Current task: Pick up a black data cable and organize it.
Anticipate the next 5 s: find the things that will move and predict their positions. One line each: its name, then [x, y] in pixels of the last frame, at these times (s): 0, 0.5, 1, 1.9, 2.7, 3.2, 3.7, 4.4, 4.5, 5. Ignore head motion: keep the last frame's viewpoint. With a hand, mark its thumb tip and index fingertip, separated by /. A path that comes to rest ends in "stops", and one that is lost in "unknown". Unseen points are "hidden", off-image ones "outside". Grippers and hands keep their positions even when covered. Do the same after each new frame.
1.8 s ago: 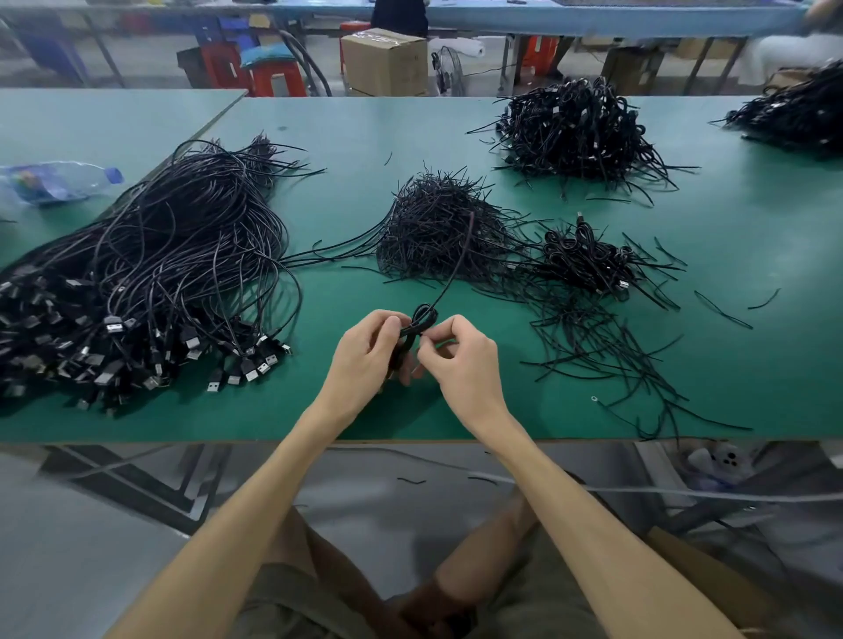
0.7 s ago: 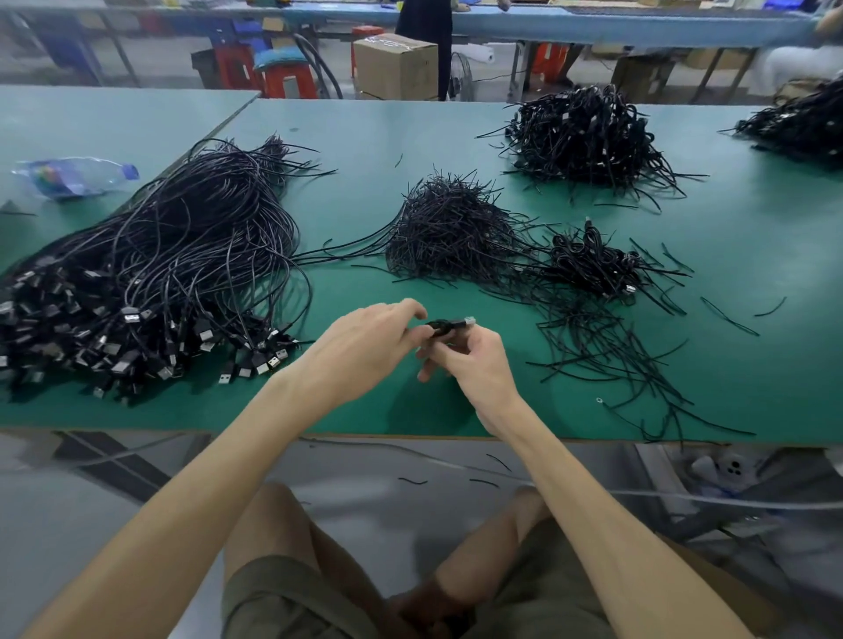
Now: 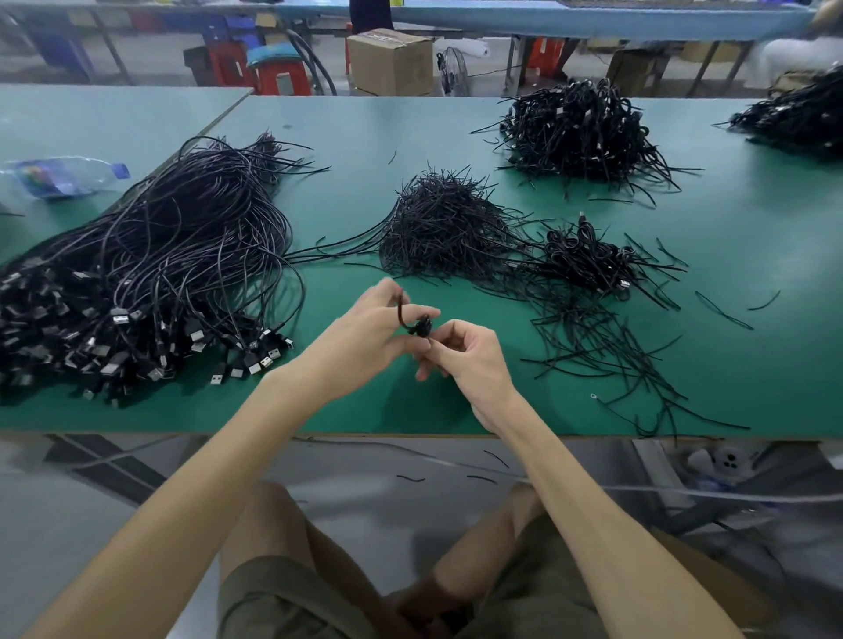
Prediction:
black USB data cable: [419, 325] [429, 323] [418, 335] [436, 320] [422, 310] [517, 264] [579, 239] hidden hidden hidden
black USB data cable: hidden hidden hidden hidden hidden hidden hidden [319, 292] [341, 304] [464, 323]
left hand: [421, 340]/[433, 314] [417, 310]/[415, 313] [399, 336]/[427, 300] [427, 315]/[409, 331] [426, 303]/[411, 283] [337, 312]/[343, 303] [284, 314]/[283, 311] [366, 329]/[378, 329] [415, 358]/[413, 352] [461, 343]/[464, 352]
right hand: [417, 341]/[424, 349] [419, 343]/[422, 348] [420, 342]/[425, 347] [422, 341]/[426, 347] [434, 320]/[424, 324] [519, 258]/[517, 256] [580, 261]/[599, 228] [413, 338]/[399, 295] [409, 346]/[387, 309] [427, 349]/[403, 350]

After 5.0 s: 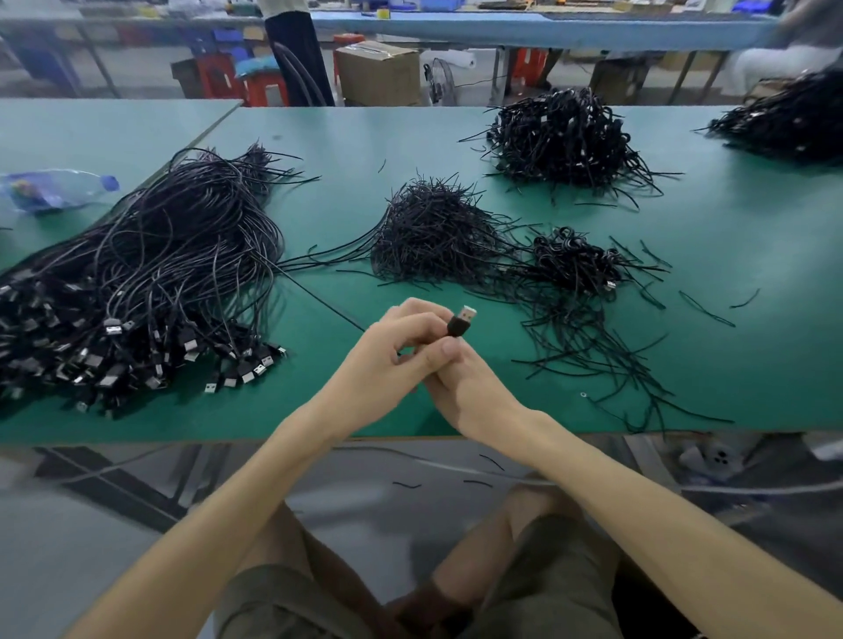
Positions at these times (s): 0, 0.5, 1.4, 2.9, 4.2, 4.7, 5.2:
black USB data cable: [456, 327] [402, 283] [427, 352] [398, 343] [383, 330] [379, 339] [396, 342]
left hand: [454, 346]/[457, 355] [408, 293]/[420, 328] [429, 368]/[423, 402] [402, 342]/[423, 358] [376, 312]/[416, 310] [347, 312]/[361, 333] [381, 334]/[398, 351]
right hand: [421, 353]/[397, 354] [424, 376]/[430, 377] [457, 353]/[493, 375] [419, 326]/[438, 380] [390, 340]/[406, 382] [372, 376]/[384, 337] [398, 362]/[401, 325]

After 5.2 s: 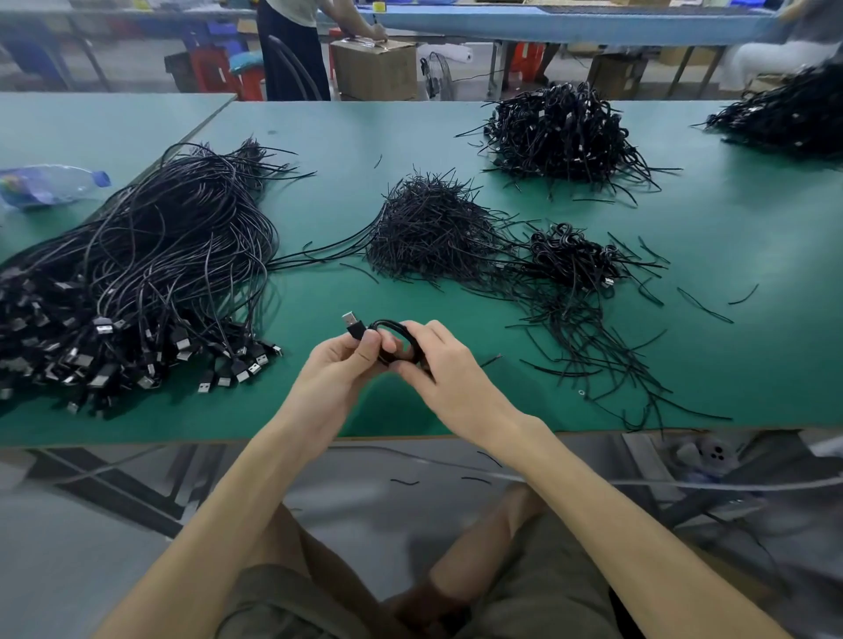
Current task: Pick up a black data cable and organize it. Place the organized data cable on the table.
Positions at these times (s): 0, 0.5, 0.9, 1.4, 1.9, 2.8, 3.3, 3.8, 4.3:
black USB data cable: [393, 340] [402, 369] [413, 354] [382, 291] [382, 295] [410, 310] [413, 327] [406, 322] [408, 320]
left hand: [377, 332]/[394, 349] [389, 365]/[387, 361] [412, 345]/[405, 380] [373, 298]/[377, 329] [374, 299]/[380, 329] [397, 307]/[393, 342] [400, 319]/[421, 341] [392, 315]/[385, 343] [393, 311]/[386, 342]
right hand: [395, 360]/[397, 323] [424, 370]/[414, 367] [456, 354]/[428, 358] [494, 297]/[506, 286] [527, 289]/[538, 289] [406, 329]/[425, 324] [391, 349]/[396, 317] [400, 340]/[408, 340] [406, 338]/[411, 340]

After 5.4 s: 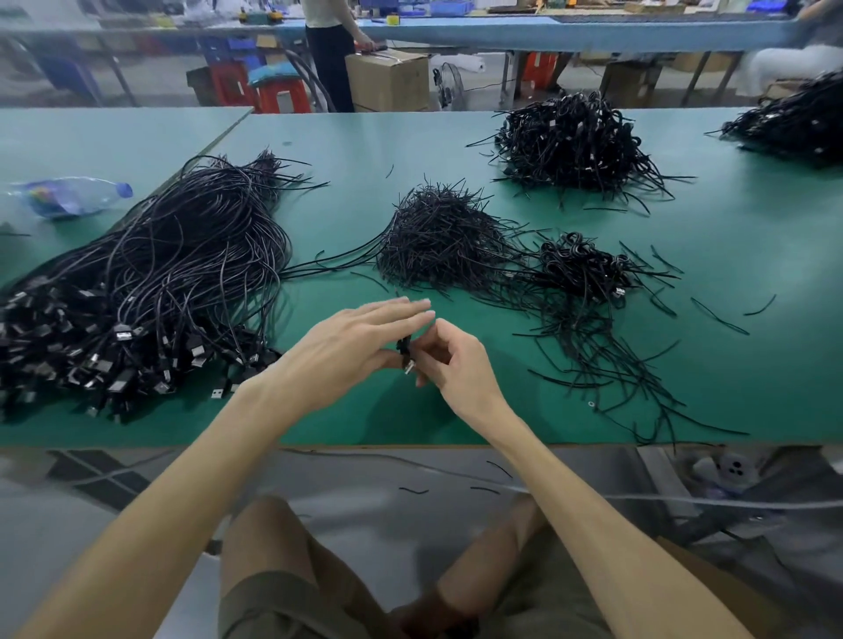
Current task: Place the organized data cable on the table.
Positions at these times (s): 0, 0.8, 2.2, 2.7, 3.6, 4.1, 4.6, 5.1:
black USB data cable: [404, 349] [423, 332] [418, 319] [410, 336] [554, 240] hidden hidden hidden
black USB data cable: hidden hidden hidden hidden hidden [348, 341] [415, 300] [422, 364]
left hand: [403, 355]/[433, 310] [403, 332]/[432, 316] [425, 317]/[399, 334] [407, 317]/[394, 344] [274, 352]/[290, 335] [348, 357]/[358, 347] [441, 303]/[449, 331] [449, 392]/[443, 411]
right hand: [414, 350]/[418, 356] [427, 341]/[433, 352] [418, 348]/[427, 357] [417, 345]/[421, 354] [557, 254]/[565, 234] [491, 295]/[485, 265] [428, 363]/[418, 384] [445, 316]/[471, 357]

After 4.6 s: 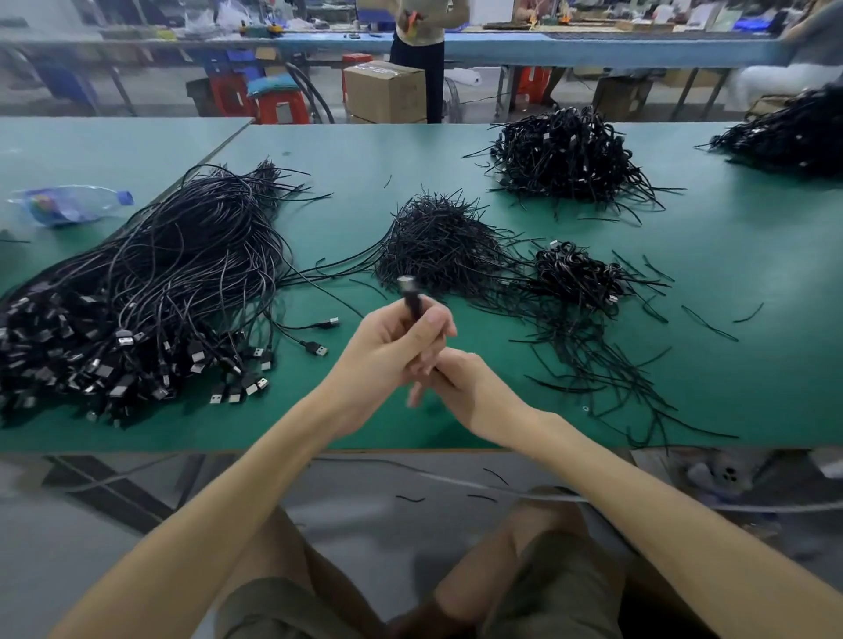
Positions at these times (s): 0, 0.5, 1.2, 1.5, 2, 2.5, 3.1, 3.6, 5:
black USB data cable: [414, 306] [420, 369] [417, 377] [365, 340] [388, 341] [372, 347] [386, 351] [395, 351] [379, 331]
left hand: [439, 308]/[447, 336] [446, 396]/[441, 415] [442, 402]/[421, 418] [340, 305]/[392, 300] [403, 344]/[421, 361] [350, 308]/[367, 324] [392, 328]/[405, 351] [392, 355]/[399, 358] [368, 335]/[376, 361]
right hand: [426, 368]/[416, 389] [443, 321]/[468, 362] [405, 323]/[451, 362] [395, 331]/[431, 382] [400, 309]/[425, 359] [387, 343]/[401, 382] [391, 373]/[378, 358] [391, 374]/[402, 349] [528, 333]/[528, 339]

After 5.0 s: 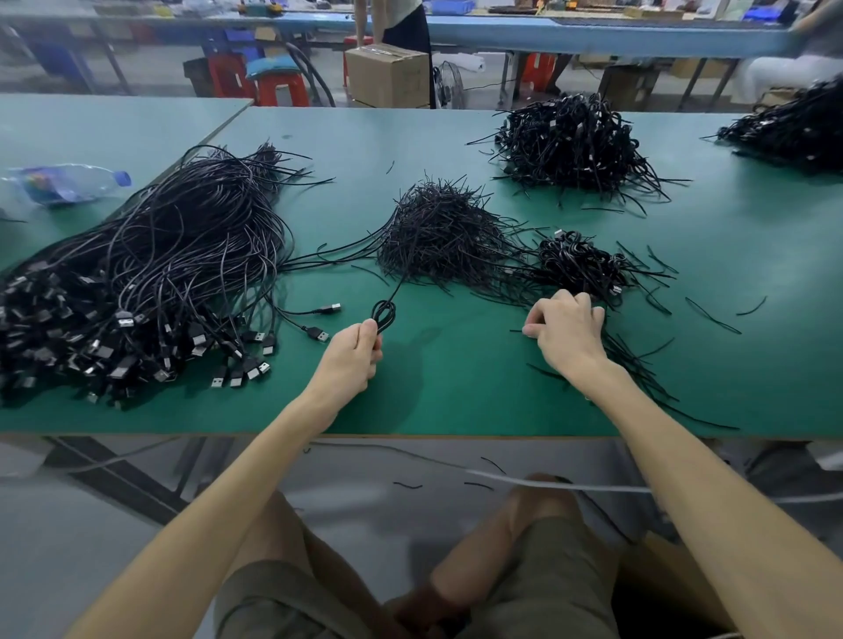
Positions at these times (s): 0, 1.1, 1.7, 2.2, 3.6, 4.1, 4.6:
black USB data cable: [382, 318] [429, 344] [419, 353] [417, 352] [424, 358] [409, 368] [424, 360]
left hand: [371, 321]/[378, 348] [413, 328]/[404, 374] [410, 340]/[397, 379] [405, 334]/[401, 378] [409, 341]/[396, 388] [404, 349]/[412, 343] [419, 366]/[436, 341]
right hand: [531, 322]/[531, 328] [409, 346]/[436, 351] [414, 367]/[420, 359] [420, 361]/[421, 368] [424, 368]/[425, 374] [426, 369]/[429, 379] [436, 374]/[438, 380]

